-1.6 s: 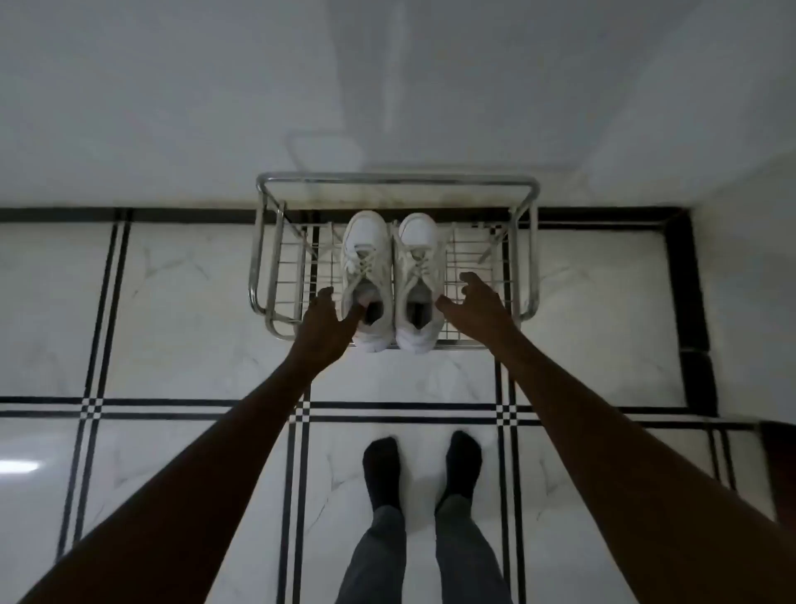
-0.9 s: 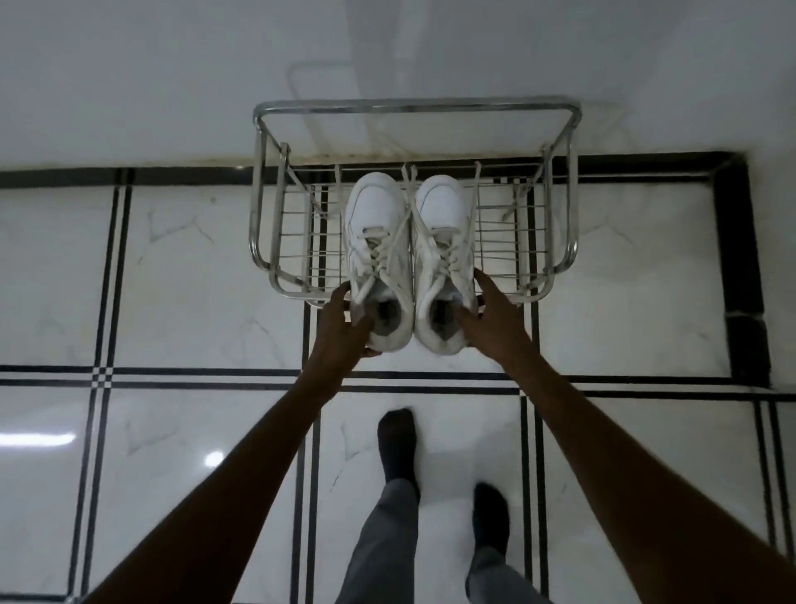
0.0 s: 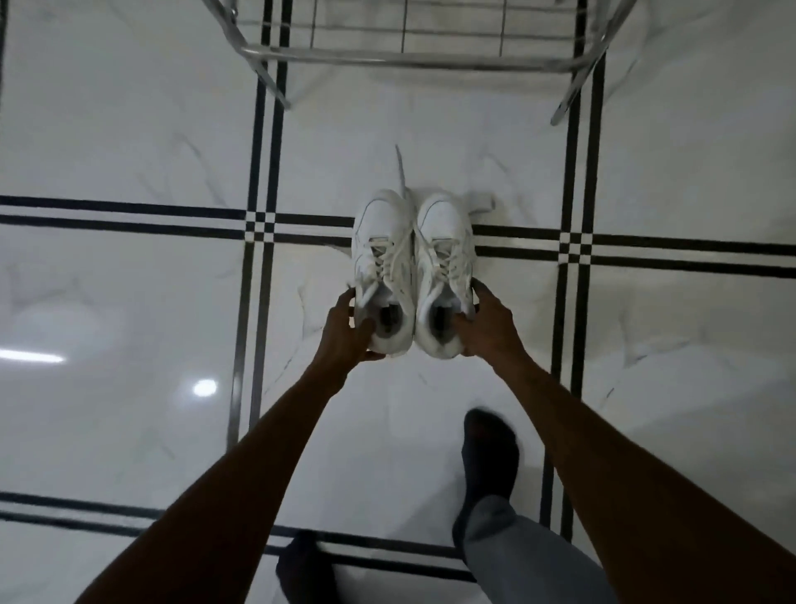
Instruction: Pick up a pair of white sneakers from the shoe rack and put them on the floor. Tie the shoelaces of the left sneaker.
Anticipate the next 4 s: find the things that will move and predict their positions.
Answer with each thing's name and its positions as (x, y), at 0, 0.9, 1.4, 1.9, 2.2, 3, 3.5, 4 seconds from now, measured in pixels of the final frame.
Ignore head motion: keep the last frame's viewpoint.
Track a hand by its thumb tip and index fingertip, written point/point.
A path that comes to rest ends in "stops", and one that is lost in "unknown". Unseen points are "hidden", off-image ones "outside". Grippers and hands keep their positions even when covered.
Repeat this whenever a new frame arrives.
white sneaker (left foot): (383, 273) (371, 299) (357, 306) (349, 315) (352, 309) (356, 306) (358, 313) (354, 320)
left hand: (371, 321)/(363, 292) (347, 295)/(319, 262) (329, 291)/(297, 259) (297, 264)/(295, 237) (265, 258)/(280, 250) (348, 294)/(347, 287) (346, 298)/(339, 292) (326, 285)/(334, 290)
right hand: (453, 312)/(467, 280) (378, 281)/(384, 286) (384, 277)/(386, 277) (376, 283)/(381, 287) (374, 278)/(379, 282) (365, 281)/(376, 288) (366, 285)/(367, 278) (357, 276)/(356, 281)

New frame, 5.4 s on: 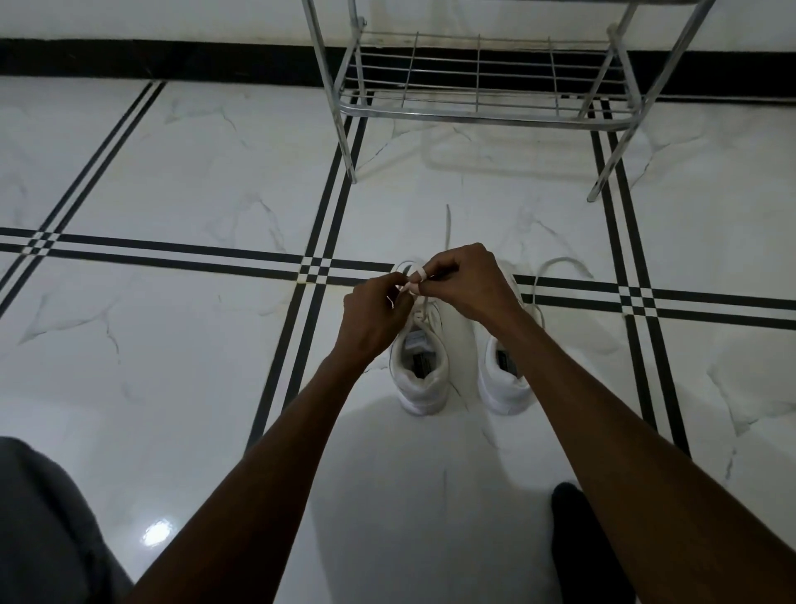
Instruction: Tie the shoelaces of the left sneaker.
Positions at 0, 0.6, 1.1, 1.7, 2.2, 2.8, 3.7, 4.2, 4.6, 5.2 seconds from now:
left hand: (412, 288)/(413, 286) (388, 268)/(398, 291) (297, 321)/(290, 344) (389, 326)/(388, 328) (366, 341)/(378, 330) (374, 339)/(382, 330) (371, 285)/(402, 301) (395, 286)/(406, 283) (397, 292)/(410, 278) (404, 301)/(389, 281)
right hand: (411, 288)/(414, 277) (420, 287)/(423, 277) (479, 298)/(482, 302) (444, 315)/(437, 321) (451, 318)/(453, 322) (455, 328)/(447, 337) (451, 256)/(438, 275) (429, 293)/(421, 278) (410, 295)/(407, 294) (419, 304)/(418, 298)

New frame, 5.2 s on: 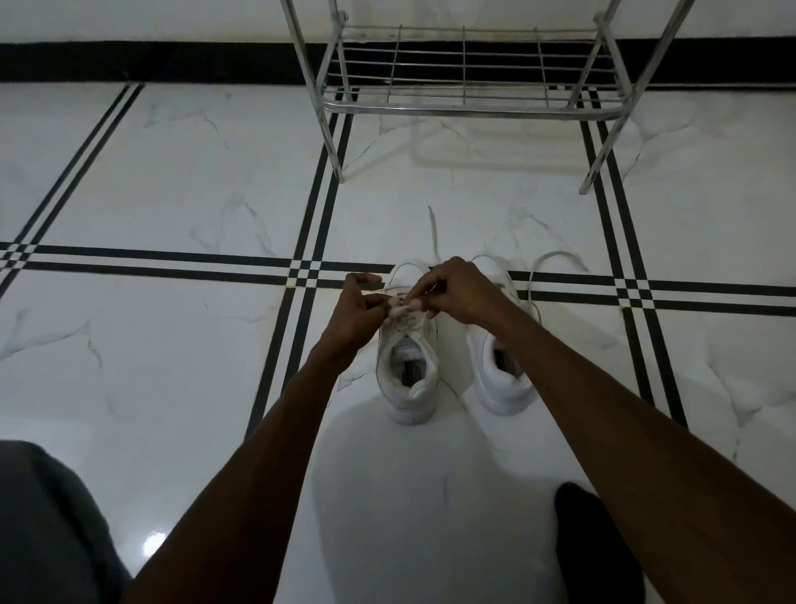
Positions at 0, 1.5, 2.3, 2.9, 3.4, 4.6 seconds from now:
left hand: (397, 303)/(380, 282) (351, 331)/(353, 330) (348, 336)/(358, 334) (348, 324)/(350, 325) (349, 337)/(361, 325) (363, 320)/(368, 324)
right hand: (413, 306)/(411, 299) (457, 318)/(472, 313) (454, 290)/(461, 307) (478, 300)/(471, 301) (435, 327)/(431, 311) (429, 321)/(431, 321)

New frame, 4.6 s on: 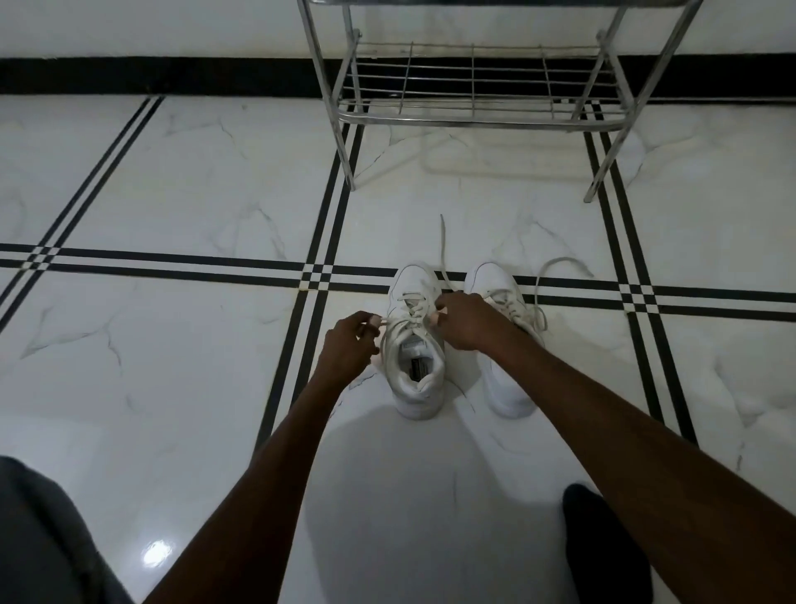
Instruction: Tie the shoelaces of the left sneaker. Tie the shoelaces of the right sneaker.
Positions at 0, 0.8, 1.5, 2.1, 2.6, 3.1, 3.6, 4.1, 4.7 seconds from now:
white sneaker (left foot): (414, 339) (383, 326) stops
white sneaker (right foot): (504, 338) (509, 338) (502, 336) (481, 342) (482, 340) (484, 340) (482, 340) (486, 339) (479, 340)
left hand: (376, 319)/(380, 324) (420, 274)/(420, 280) (498, 315)/(493, 316) (470, 304)/(459, 307) (461, 277)/(470, 295) (479, 270)/(485, 298) (466, 288)/(461, 255) (446, 262)/(441, 260) (446, 305)/(450, 293)
right hand: (440, 321)/(442, 321) (473, 287)/(467, 285) (497, 308)/(508, 312) (504, 302)/(502, 305) (501, 279)/(498, 276) (484, 297)/(494, 304) (496, 286)/(499, 278) (514, 275)/(513, 274) (518, 329)/(532, 299)

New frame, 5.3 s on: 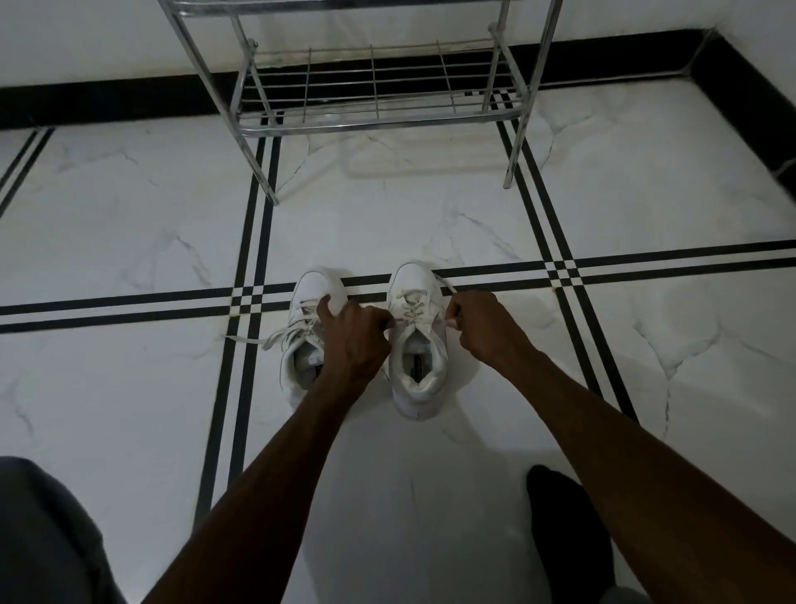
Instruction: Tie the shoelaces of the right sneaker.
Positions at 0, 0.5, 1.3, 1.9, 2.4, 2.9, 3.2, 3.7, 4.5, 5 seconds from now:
left hand: (378, 327)/(393, 322) (381, 326)/(390, 328) (374, 350)/(377, 346) (367, 274)/(394, 293) (391, 287)/(407, 269) (407, 285)/(406, 263) (399, 291)/(383, 253) (399, 305)/(415, 282) (361, 329)/(372, 323) (380, 338)/(398, 317)
right hand: (459, 334)/(451, 324) (444, 326)/(438, 321) (445, 326)/(446, 328) (443, 257)/(435, 270) (423, 289)/(421, 267) (402, 277)/(405, 287) (412, 294)/(407, 292) (413, 290)/(418, 284) (474, 320)/(487, 333) (443, 321)/(438, 317)

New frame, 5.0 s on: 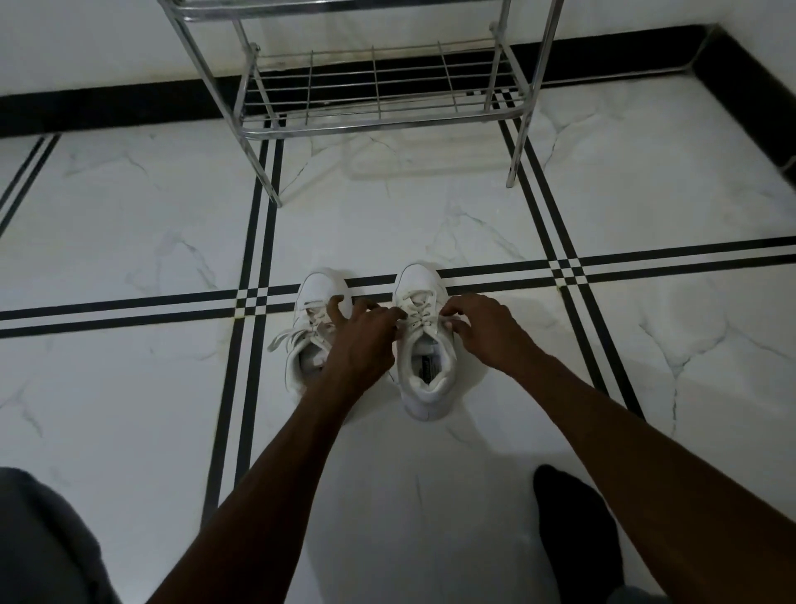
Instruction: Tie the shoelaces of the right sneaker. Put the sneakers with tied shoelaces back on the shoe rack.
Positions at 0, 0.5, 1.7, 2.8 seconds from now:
white sneaker (left foot): (318, 342) (318, 342) (349, 317) outside
white sneaker (right foot): (424, 340) (426, 341) (408, 314) outside
left hand: (384, 338)/(403, 317) (368, 349)/(390, 332) (331, 338)/(331, 321) outside
right hand: (448, 321)/(442, 316) (472, 320)/(457, 317) (410, 327)/(426, 292) outside

